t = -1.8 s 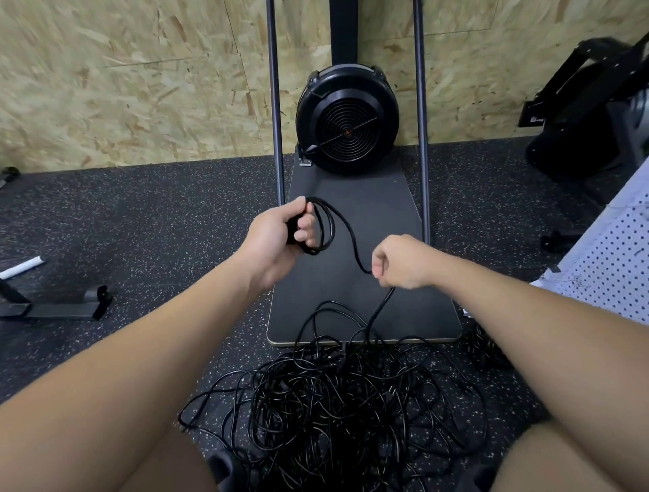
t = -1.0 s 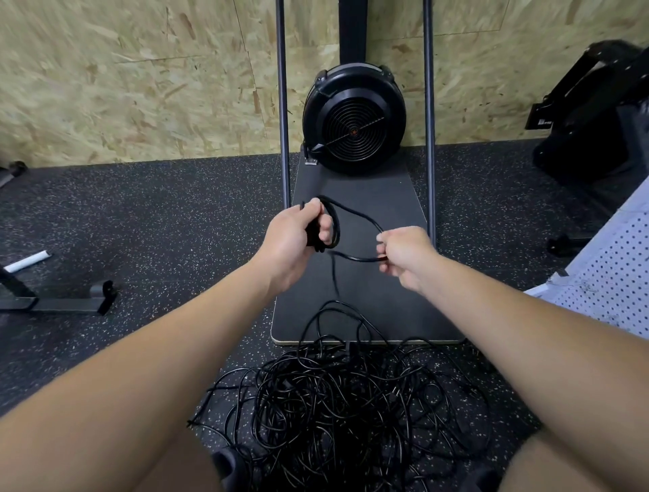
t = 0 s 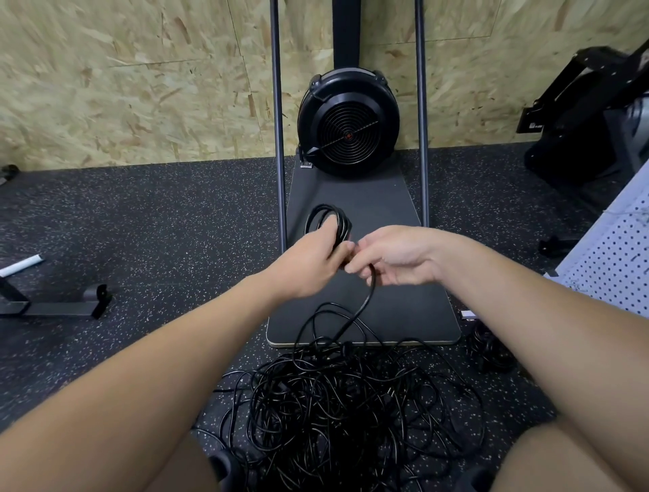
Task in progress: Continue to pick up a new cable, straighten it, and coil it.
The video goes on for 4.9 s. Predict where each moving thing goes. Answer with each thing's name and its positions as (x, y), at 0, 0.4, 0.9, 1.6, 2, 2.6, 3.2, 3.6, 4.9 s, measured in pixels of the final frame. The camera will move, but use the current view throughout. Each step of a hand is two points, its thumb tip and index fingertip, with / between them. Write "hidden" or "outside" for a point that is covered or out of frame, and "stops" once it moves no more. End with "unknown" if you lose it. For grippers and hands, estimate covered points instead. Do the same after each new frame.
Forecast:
black power cable: (330, 223) (324, 232) (326, 232) (336, 240) (318, 223) (318, 225) (322, 244) (328, 249) (318, 248)
left hand: (350, 244)/(334, 245) (347, 259)/(331, 251) (339, 229)/(335, 245) (340, 221)/(348, 233) (318, 202)/(317, 210) (332, 222)/(321, 236) (333, 231)/(330, 239) (340, 236)/(331, 243) (333, 223)/(334, 247)
right hand: (348, 274)/(348, 262) (367, 243)/(377, 239) (358, 239)/(368, 246) (357, 219)/(362, 226) (365, 273)/(372, 264) (327, 267)/(339, 264) (353, 250)/(361, 248) (357, 243)/(368, 236) (328, 258)/(340, 248)

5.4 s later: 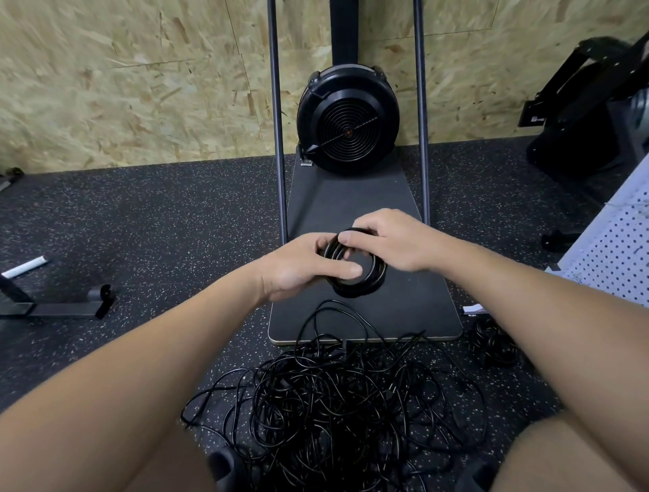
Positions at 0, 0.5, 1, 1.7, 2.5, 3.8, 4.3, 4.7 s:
black power cable: (356, 266) (348, 254) (343, 248) (335, 277) (356, 287) (336, 256) (362, 275) (369, 268)
left hand: (360, 275)/(349, 263) (338, 251)/(327, 246) (334, 238)/(329, 244) (351, 271)/(327, 267) (371, 277)/(371, 232) (334, 226)/(325, 240) (368, 271)/(341, 259) (373, 255)/(363, 243)
right hand: (340, 233)/(362, 254) (344, 239)/(354, 244) (354, 216)/(357, 223) (383, 247)/(388, 257) (361, 242)/(362, 254) (324, 245)/(339, 246) (367, 173)/(362, 218) (385, 165)/(357, 220)

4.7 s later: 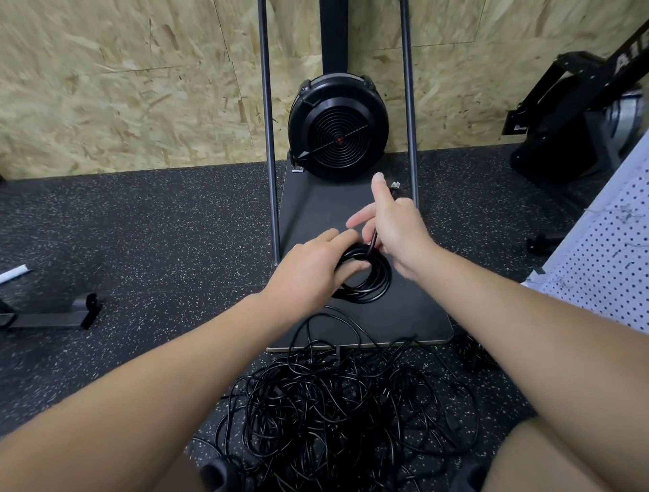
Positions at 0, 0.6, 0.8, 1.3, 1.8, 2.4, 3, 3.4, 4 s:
black power cable: (363, 274) (339, 260) (338, 261) (332, 255) (336, 260) (337, 266) (333, 249) (326, 260) (350, 250)
left hand: (367, 261)/(356, 249) (338, 239)/(327, 249) (334, 238)/(332, 242) (318, 228)/(328, 249) (322, 228)/(330, 249) (323, 216)/(336, 256) (322, 199)/(324, 227) (334, 245)/(315, 252) (352, 251)/(343, 212)
right hand: (377, 173)/(350, 227) (347, 255)/(341, 254) (353, 252)/(348, 248) (349, 242)/(346, 221) (350, 247)/(347, 221) (344, 258)/(333, 225) (342, 210)/(344, 216) (337, 226)/(342, 238) (360, 205)/(369, 222)

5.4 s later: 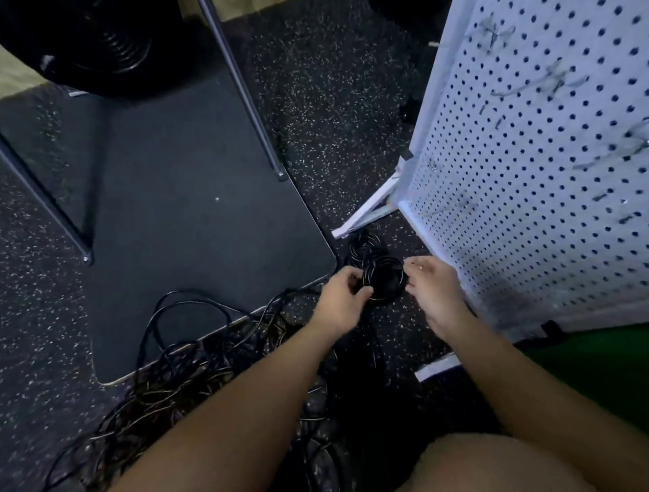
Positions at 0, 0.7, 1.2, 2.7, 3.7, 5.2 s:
black power cable: (383, 279) (376, 297) stops
left hand: (371, 289)/(365, 280) (315, 287)/(319, 282) (189, 382)/(192, 377) outside outside outside
right hand: (406, 266)/(401, 263) (364, 274)/(356, 273) (231, 367)/(223, 370) outside (79, 347)/(111, 283) (46, 352)/(10, 313)

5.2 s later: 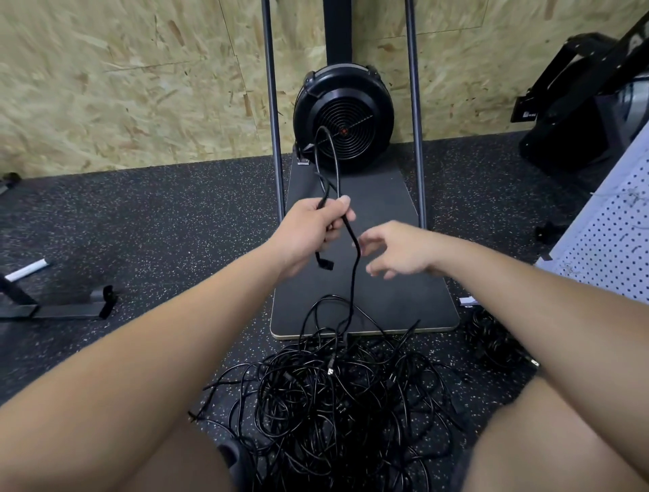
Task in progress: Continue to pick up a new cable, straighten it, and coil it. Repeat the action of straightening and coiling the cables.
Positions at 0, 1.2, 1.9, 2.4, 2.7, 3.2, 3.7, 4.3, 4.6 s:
black power cable: (340, 208) (355, 222) (323, 204) (326, 242) (337, 234) (345, 211) (325, 265) (329, 247) (338, 230)
left hand: (346, 199)/(351, 219) (358, 232)/(346, 249) (294, 184)/(309, 201) (309, 207)/(315, 230) (329, 225)/(328, 237) (309, 218)/(309, 235) (321, 210)/(334, 216) (333, 228)/(324, 254) (334, 231)/(333, 246)
right hand: (369, 269)/(355, 250) (370, 197)/(378, 215) (370, 186)/(362, 188) (371, 214)/(360, 199) (336, 225)/(326, 224) (373, 219)/(368, 231) (331, 288)/(339, 282) (344, 249)/(334, 244) (361, 262)/(360, 250)

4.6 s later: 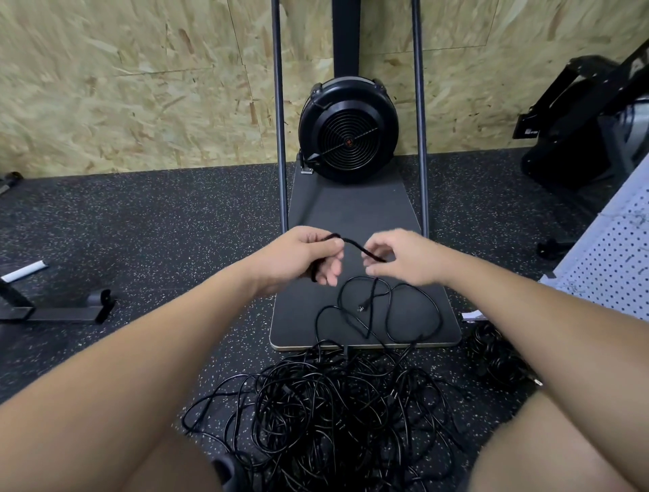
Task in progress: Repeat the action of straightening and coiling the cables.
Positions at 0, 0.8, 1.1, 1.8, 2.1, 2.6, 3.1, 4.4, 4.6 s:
black power cable: (345, 243) (315, 239) (315, 249) (332, 243) (335, 231) (300, 215) (314, 246) (311, 230) (311, 245)
left hand: (341, 244)/(340, 260) (320, 220)/(329, 224) (318, 232)/(326, 234) (337, 224)/(327, 244) (327, 205)/(325, 221) (277, 196)/(280, 209) (320, 216)/(325, 233) (310, 211)/(304, 224) (313, 214)/(314, 226)
right hand: (367, 276)/(366, 264) (348, 272)/(357, 277) (352, 264)/(333, 261) (362, 286)/(357, 264) (365, 285)/(368, 270) (373, 280)/(376, 277) (339, 259)/(341, 269) (391, 250)/(397, 259) (361, 273)/(370, 284)

